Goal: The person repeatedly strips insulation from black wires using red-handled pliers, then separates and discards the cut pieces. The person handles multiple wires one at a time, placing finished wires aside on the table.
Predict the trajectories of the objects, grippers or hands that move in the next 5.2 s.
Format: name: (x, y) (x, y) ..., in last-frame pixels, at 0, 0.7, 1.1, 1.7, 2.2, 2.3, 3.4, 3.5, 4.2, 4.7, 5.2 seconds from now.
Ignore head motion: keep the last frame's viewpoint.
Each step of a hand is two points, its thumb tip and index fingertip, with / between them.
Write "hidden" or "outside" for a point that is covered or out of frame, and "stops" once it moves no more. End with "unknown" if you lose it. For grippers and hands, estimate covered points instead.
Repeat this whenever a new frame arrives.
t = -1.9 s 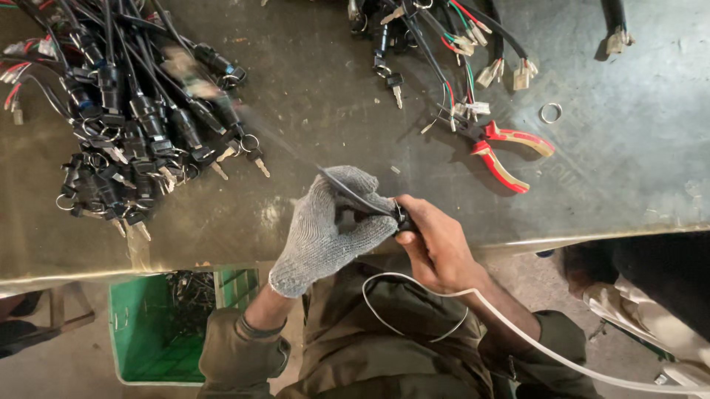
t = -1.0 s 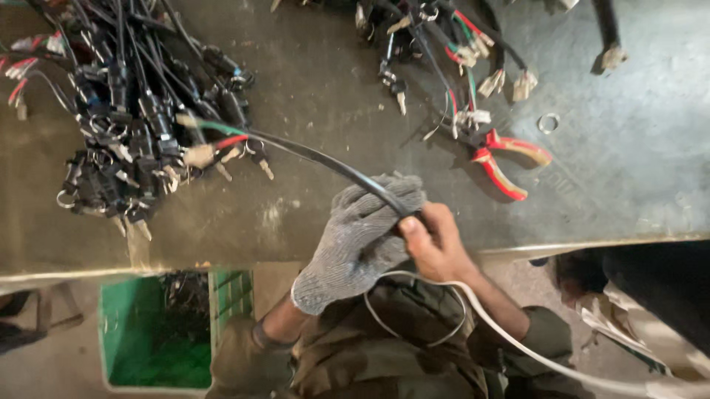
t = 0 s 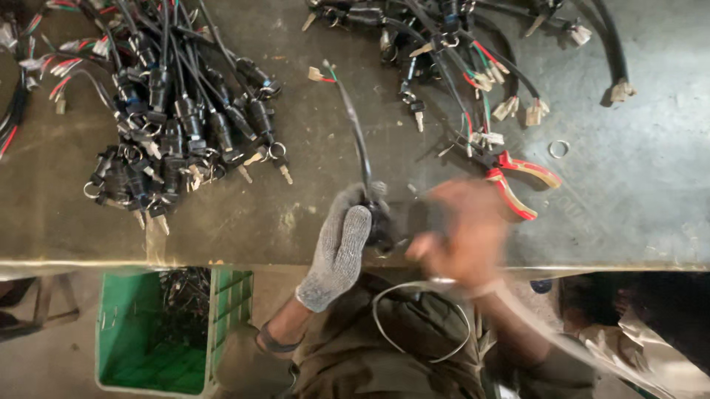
red-handled pliers: (506, 174) (427, 211) (426, 217) (420, 228) (427, 242) (419, 245) (458, 191) (458, 191) (458, 191) (478, 176) (440, 204)
black key switch with cable: (372, 203) (399, 225) (407, 226) (396, 222) (399, 225) (397, 225) (227, 99) hidden hidden hidden hidden
black key switch with cable: hidden hidden hidden hidden hidden hidden (451, 69) (457, 63) (371, 178) (391, 194) (412, 196)
pile of black key switches: (161, 113) (161, 113) (161, 113) (161, 113) (161, 113) (161, 113) (155, 113) (146, 118) (113, 110) stops
left hand: (364, 210)/(379, 190) (377, 230)/(387, 201) (395, 245)/(389, 190) (407, 252)/(378, 192) (381, 245)/(381, 203) (385, 236)/(378, 196) (306, 135)/(288, 100) (270, 118)/(253, 91) (394, 214)/(387, 164) (402, 218)/(382, 158) (409, 222)/(390, 162)
right hand: (414, 229)/(441, 191) (410, 221)/(411, 201) (401, 222)/(423, 211) (415, 240)/(418, 216) (425, 245)/(430, 232) (397, 256)/(419, 231) (446, 83)/(463, 73) (462, 72)/(473, 64) (472, 99)/(518, 58) (478, 178)/(471, 168) (437, 214)/(444, 191)

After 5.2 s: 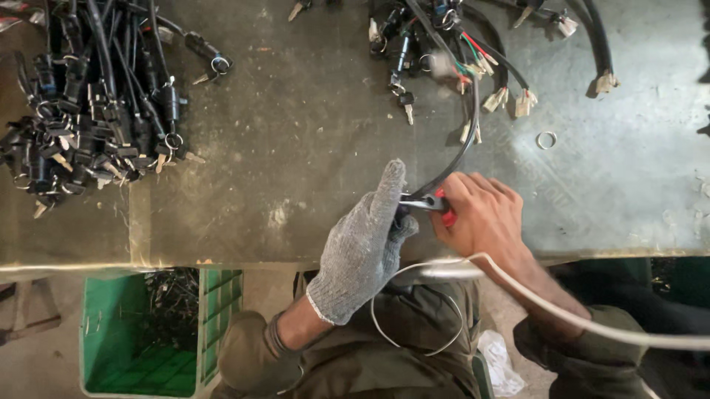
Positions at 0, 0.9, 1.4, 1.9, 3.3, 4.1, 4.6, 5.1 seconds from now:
red-handled pliers: (439, 204) (443, 148) stops
black key switch with cable: (412, 197) (171, 103) stops
black key switch with cable: hidden hidden hidden (393, 138) (385, 193) (389, 196) (394, 198) (388, 193)
black key switch with cable and white plugs: hidden (466, 47) (504, 148) (494, 144) (406, 195) (424, 191) (438, 179) (442, 171)
left hand: (410, 225)/(391, 165) (343, 177)/(322, 135) (424, 167)/(386, 84) (403, 173)/(388, 128) (400, 212)/(401, 179) (406, 212)/(415, 178) (424, 204)/(437, 181) (417, 204)/(415, 189)
right hand: (436, 213)/(443, 190) (485, 64)/(486, 60) (586, 175)/(552, 184) (513, 163)/(518, 144) (450, 209)/(413, 192) (442, 198)/(447, 186) (451, 207)/(464, 160) (492, 163)/(492, 143)

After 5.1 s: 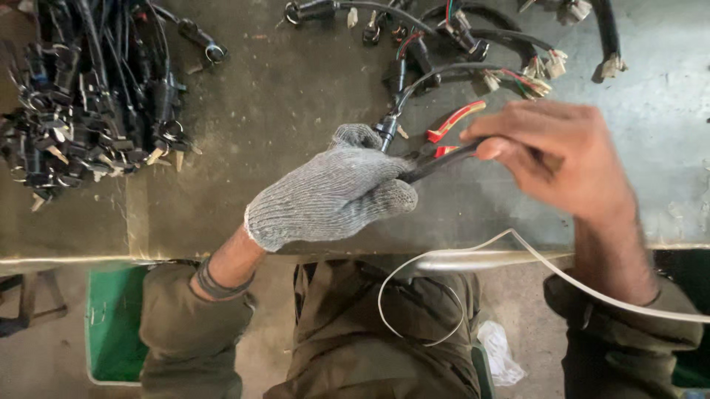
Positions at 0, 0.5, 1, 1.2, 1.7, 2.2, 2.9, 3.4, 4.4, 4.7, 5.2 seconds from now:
black key switch with cable: (383, 186) (311, 132) (309, 152) (310, 162) (325, 157) (341, 164) (373, 170) (382, 161) (384, 185) (381, 197) (383, 203)
black key switch with cable and white plugs: (438, 164) (409, 131) (429, 125) (416, 157) (409, 166) (415, 163) (416, 167) (423, 164) (496, 27) stops
left hand: (412, 197)/(410, 182) (287, 107)/(337, 151) (313, 166)/(343, 142) (318, 169)/(341, 147) (333, 165)/(347, 146) (325, 168)/(327, 138) (388, 205)/(365, 151) (380, 207)/(362, 144) (338, 176)/(346, 150) (395, 208)/(377, 183) (395, 215)/(368, 183)
right hand: (489, 156)/(489, 135) (458, 130)/(473, 84) (387, 169)/(381, 143) (391, 171)/(391, 143) (380, 170)/(385, 156) (386, 153)/(404, 165) (399, 187)/(396, 162) (399, 162)/(400, 148) (412, 209)/(402, 176) (413, 202)/(404, 171) (412, 206)/(404, 179)

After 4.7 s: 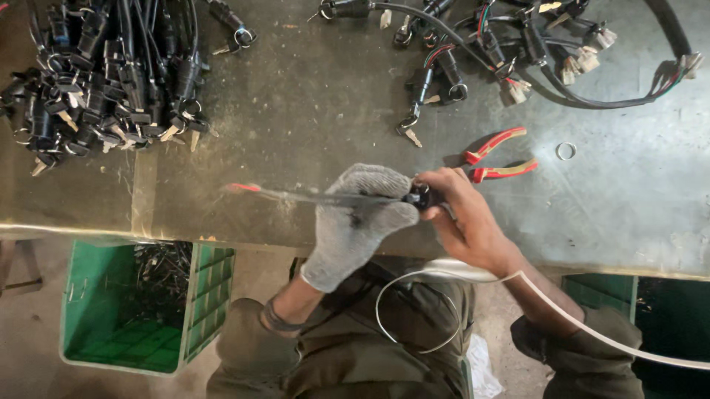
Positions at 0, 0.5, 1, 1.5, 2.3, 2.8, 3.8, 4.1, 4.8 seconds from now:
red-handled pliers: (484, 163) (484, 163) (484, 163) (484, 163) (484, 163) (484, 163) (422, 207) (427, 216) (426, 217)
black key switch with cable: (399, 199) (401, 206) (405, 204) (410, 208) (404, 205) (386, 187) (378, 221) (383, 225) (385, 217)
left hand: (415, 211)/(400, 185) (415, 218)/(391, 184) (412, 217)/(397, 177) (413, 225)/(417, 191) (397, 234)/(406, 207) (398, 208)/(396, 166) (366, 204)/(407, 182) (372, 206)/(408, 187) (368, 207)/(397, 191)
right hand: (428, 208)/(423, 176) (426, 212)/(423, 184) (418, 218)/(413, 193) (420, 216)/(403, 206) (415, 216)/(400, 227) (418, 218)/(414, 176) (435, 207)/(427, 175) (416, 208)/(450, 212) (410, 209)/(442, 211)

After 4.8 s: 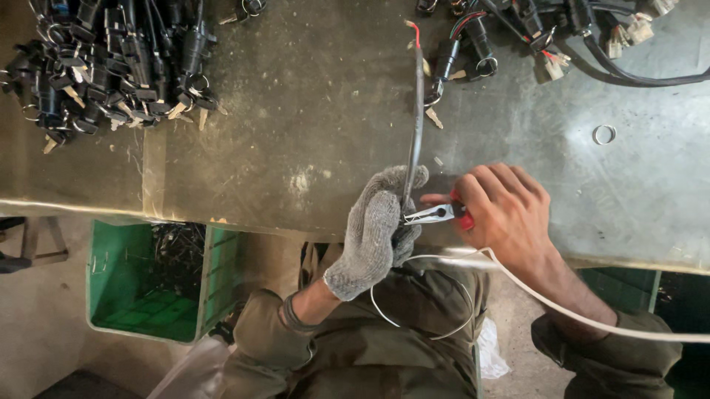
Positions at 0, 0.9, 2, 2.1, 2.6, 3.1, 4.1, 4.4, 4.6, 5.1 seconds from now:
red-handled pliers: (457, 211) (457, 199) (460, 204) (461, 207) (465, 200) (453, 220) (509, 130) stops
black key switch with cable: (406, 204) (399, 206) (398, 201) (398, 202) (399, 208) (412, 214) (411, 191) (408, 203) (411, 201) (423, 198)
left hand: (388, 194)/(419, 176) (378, 189)/(408, 174) (395, 213)/(397, 191) (397, 212)/(397, 191) (377, 193)/(410, 196) (389, 202)/(417, 185) (383, 193)/(378, 163) (403, 216)/(393, 192) (416, 218)/(405, 193) (424, 216)/(417, 193)
right hand: (432, 195)/(467, 198) (443, 190)/(453, 170) (445, 193)/(468, 187) (436, 193)/(474, 200) (446, 190)/(460, 173) (426, 196)/(460, 203) (414, 207)/(423, 171) (419, 215)/(422, 188) (423, 208)/(420, 184) (429, 210)/(419, 221)

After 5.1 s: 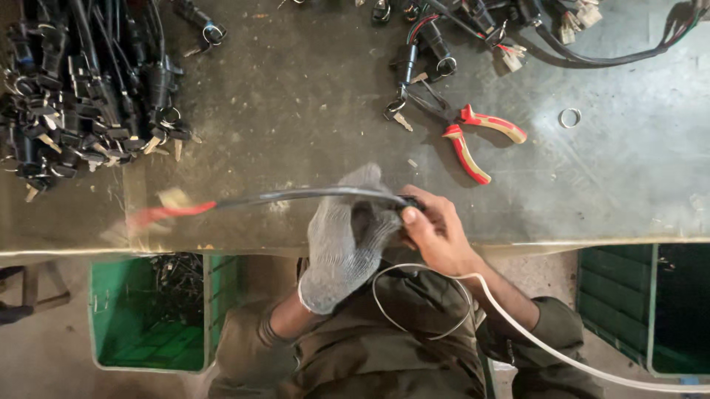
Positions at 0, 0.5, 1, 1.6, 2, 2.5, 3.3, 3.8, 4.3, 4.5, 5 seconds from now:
red-handled pliers: (467, 127) (467, 127) (467, 127) (460, 132) (431, 202) (431, 209) (436, 219) (426, 223) (440, 220) (429, 180) (481, 138)
black key switch with cable: (397, 201) (396, 258) (393, 197) (382, 190) (396, 214) (404, 225) (405, 216) (412, 202) (410, 230) (389, 178) (189, 79)
left hand: (397, 219)/(387, 198) (396, 279)/(414, 241) (390, 211)/(401, 202) (372, 208)/(386, 189) (378, 226)/(393, 195) (389, 244)/(401, 183) (392, 237)/(386, 188) (390, 223)/(389, 182) (414, 257)/(409, 187) (380, 215)/(365, 155) (311, 174)/(292, 140)
right hand: (406, 211)/(398, 223) (409, 266)/(375, 252) (404, 214)/(391, 216) (440, 150)/(476, 123) (424, 209)/(418, 185) (411, 209)/(429, 194) (412, 215)/(434, 202) (418, 228)/(425, 204) (419, 216)/(431, 197) (411, 190)/(433, 166) (467, 31)/outside

